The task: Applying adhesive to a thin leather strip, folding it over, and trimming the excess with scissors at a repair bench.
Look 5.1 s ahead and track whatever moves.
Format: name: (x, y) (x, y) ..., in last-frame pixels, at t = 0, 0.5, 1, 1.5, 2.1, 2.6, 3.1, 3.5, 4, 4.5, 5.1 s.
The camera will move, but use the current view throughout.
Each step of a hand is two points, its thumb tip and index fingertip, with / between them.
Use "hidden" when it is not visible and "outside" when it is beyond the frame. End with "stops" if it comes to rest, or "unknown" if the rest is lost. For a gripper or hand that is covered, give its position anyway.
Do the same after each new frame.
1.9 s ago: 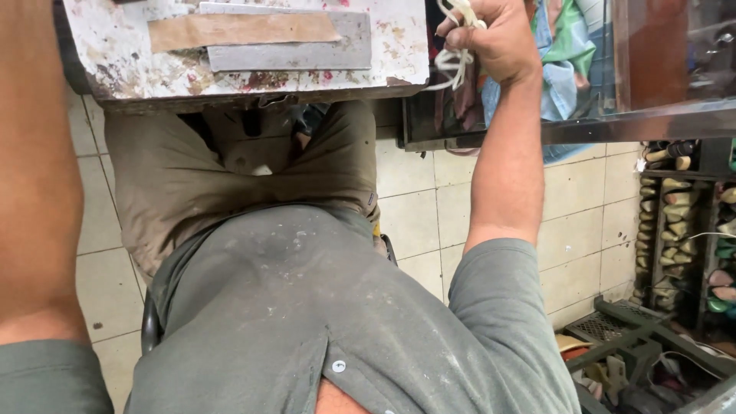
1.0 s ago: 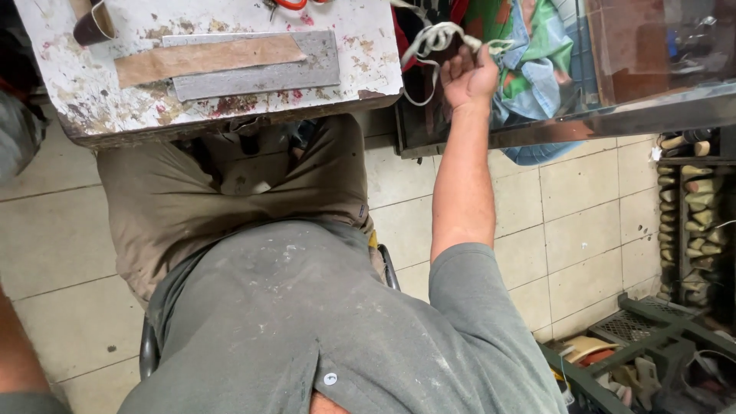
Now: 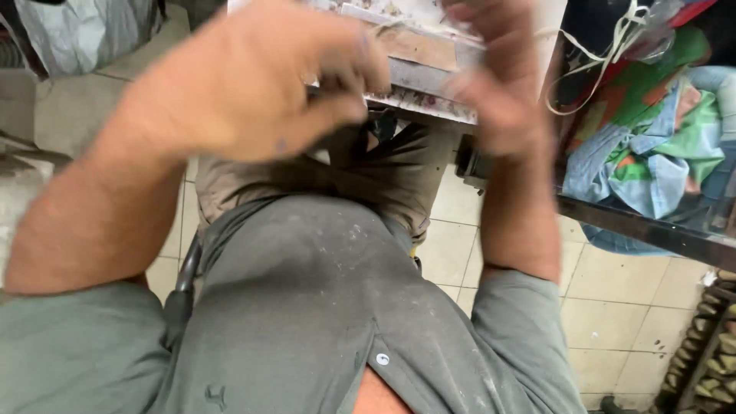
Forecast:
tan leather strip: (408, 46) (408, 46) (408, 46) (408, 46) (437, 81) (437, 80) (416, 66) (413, 79) (425, 75) (425, 75) (446, 67)
thin white tape strip: (397, 25) (411, 125) (607, 136) (496, 64) (506, 39) (516, 41) (481, 55) (478, 52) (518, 57) (541, 72) (521, 67)
left hand: (360, 107)/(374, 88) (341, 117)/(343, 100) (429, 130)/(433, 109) (416, 111)/(436, 95) (403, 76)/(407, 87) (427, 96)/(400, 80) (401, 57)/(425, 23) (410, 69)/(412, 50) (403, 34)/(411, 38) (499, 54)/(496, 61) (430, 54)/(420, 62)
right hand: (442, 77)/(468, 13) (439, 137)/(432, 123) (601, 133)/(604, 127) (494, 66)/(502, 56) (505, 52)/(514, 43) (510, 59)/(521, 54) (476, 63)/(487, 49) (473, 60)/(484, 47) (513, 67)/(522, 60) (578, 68)/(583, 58) (572, 83)/(571, 59)

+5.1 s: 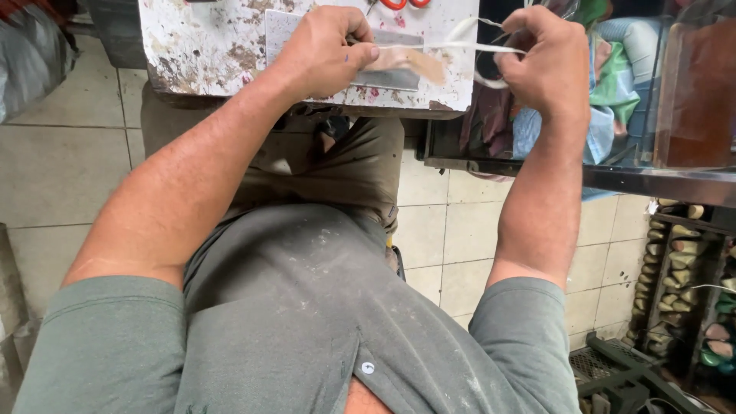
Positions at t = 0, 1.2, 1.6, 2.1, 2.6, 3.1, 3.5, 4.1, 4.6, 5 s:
tan leather strip: (391, 59) (355, 55) (355, 55) (355, 55) (355, 55) (355, 55) (351, 48) (391, 21) (357, 13) (393, 47)
thin white tape strip: (460, 47) (422, 114) (394, 116) (376, 118) (344, 131) (362, 118) (363, 98) (364, 91) (378, 89) (376, 90)
left hand: (373, 48)/(365, 56) (422, 120)/(421, 108) (365, 121)/(366, 116) (339, 118)/(345, 114) (343, 134)/(346, 129) (358, 97)/(362, 97) (353, 89)/(356, 91) (359, 79)/(361, 80) (359, 68)/(364, 70) (365, 58)/(370, 62)
right hand: (510, 56)/(504, 34) (422, 147)/(438, 92) (418, 121)/(425, 114) (405, 124)/(411, 122) (396, 135)/(405, 112) (418, 59)/(414, 32) (412, 58)/(389, 17) (448, 58)/(445, 47) (411, 82)/(390, 60) (427, 70)/(420, 57)

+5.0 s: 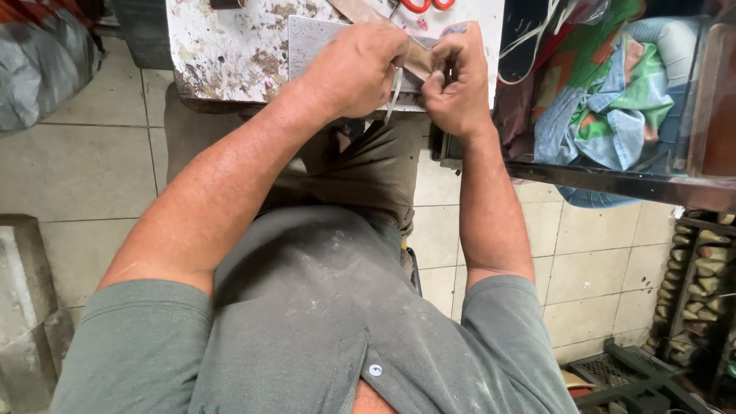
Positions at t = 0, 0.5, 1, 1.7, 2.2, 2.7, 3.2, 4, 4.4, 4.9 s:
tan leather strip: (412, 52) (401, 61) (378, 57) (370, 57) stops
thin white tape strip: (393, 94) (389, 97) (363, 90) (360, 108) (344, 132) (347, 133) (346, 139) (317, 110) (313, 58) (310, 45)
left hand: (383, 62)/(388, 66) (377, 61)/(385, 68) (335, 72)/(336, 70) (353, 112)/(356, 93) (326, 127)/(332, 125) (335, 134)/(332, 132) (326, 135)/(325, 141) (298, 112)/(304, 116) (279, 77)/(270, 55) (277, 76)/(283, 64)
right hand: (446, 74)/(440, 62) (510, 74)/(523, 57) (428, 72)/(428, 43) (400, 100)/(411, 77) (356, 135)/(363, 133) (359, 136)/(364, 135) (345, 155)/(350, 121) (324, 107)/(336, 103) (329, 48)/(345, 43) (323, 39)/(332, 32)

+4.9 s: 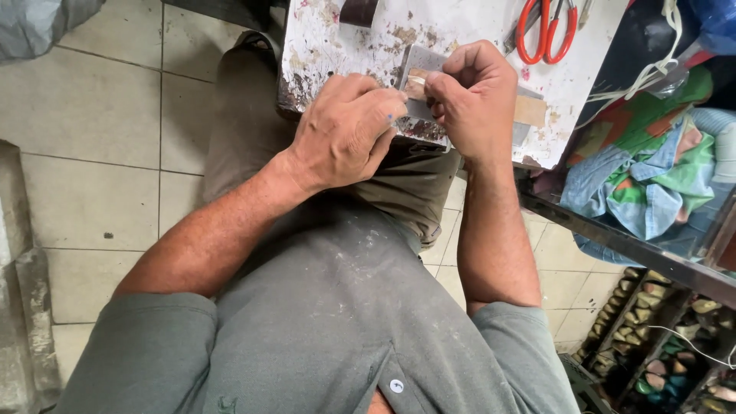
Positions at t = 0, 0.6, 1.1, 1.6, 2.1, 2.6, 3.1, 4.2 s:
thin white tape strip: (419, 80) (421, 77) (446, 82) (452, 85) (451, 85) stops
left hand: (387, 114)/(403, 109) (398, 119)/(411, 100) (406, 119)/(423, 90) (415, 135)/(432, 78) (415, 137)/(433, 76) (416, 139)/(431, 82) (419, 136)/(425, 92) (417, 139)/(423, 95)
right hand: (432, 77)/(448, 77) (434, 73)/(451, 74) (468, 87)/(483, 81) (479, 86)/(489, 84) (477, 86)/(487, 86) stops

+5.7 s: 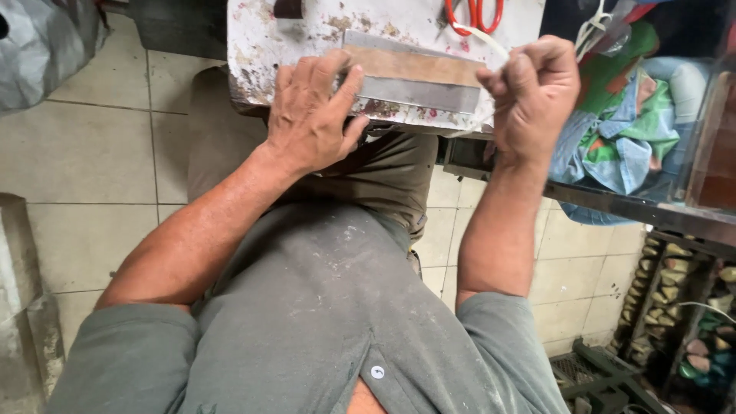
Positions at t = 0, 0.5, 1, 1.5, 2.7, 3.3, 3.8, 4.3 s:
tan leather strip: (414, 66) (418, 62) (434, 85) (435, 77) (405, 74) stops
thin white tape strip: (489, 41) (480, 54) (515, 78) (538, 73) (423, 115) (417, 131) stops
left hand: (366, 120)/(356, 68) (358, 97)/(348, 61) (396, 93)/(402, 69) (397, 84)/(406, 81) (387, 110)/(393, 97) (379, 133)/(381, 120) (386, 144)/(384, 135) (386, 141)/(390, 129)
right hand: (514, 52)/(526, 59) (497, 64)/(511, 72) (527, 75)/(537, 84) (549, 85)/(557, 93) (458, 114)/(470, 114) (449, 131)/(460, 134) (455, 133)/(462, 138) (454, 136)/(462, 141)

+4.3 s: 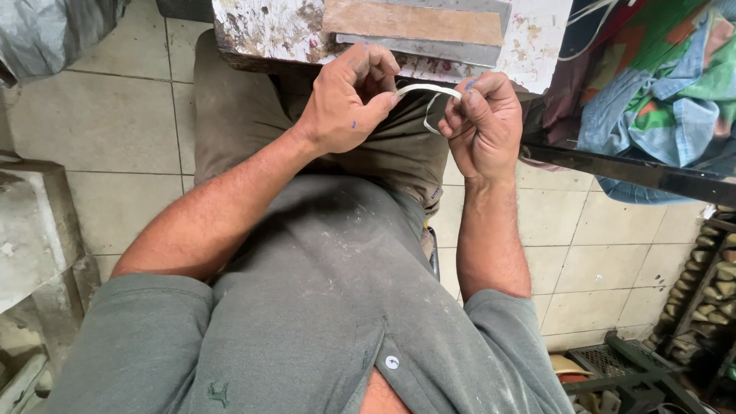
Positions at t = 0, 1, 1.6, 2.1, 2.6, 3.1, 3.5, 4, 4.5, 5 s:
thin white tape strip: (429, 87) (375, 102) (424, 90) (379, 19) (376, 16) (358, 15) (357, 8) (362, 8) (415, 14) (409, 15)
left hand: (388, 97)/(391, 82) (359, 117)/(376, 86) (335, 42)/(319, 1) (384, 23)/outside (360, 44)/outside (323, 42)/(268, 5) (324, 51)/(331, 27) (338, 40)/(356, 20) (339, 46)/(361, 8) (338, 53)/outside
right hand: (467, 92)/(477, 98) (388, 123)/(389, 92) (422, 66)/(436, 60) (385, 8)/(406, 3) (387, 4)/(407, 3) (377, 5)/(392, 3) (375, 2)/outside outside (452, 12)/(464, 4) (445, 11)/(461, 10)

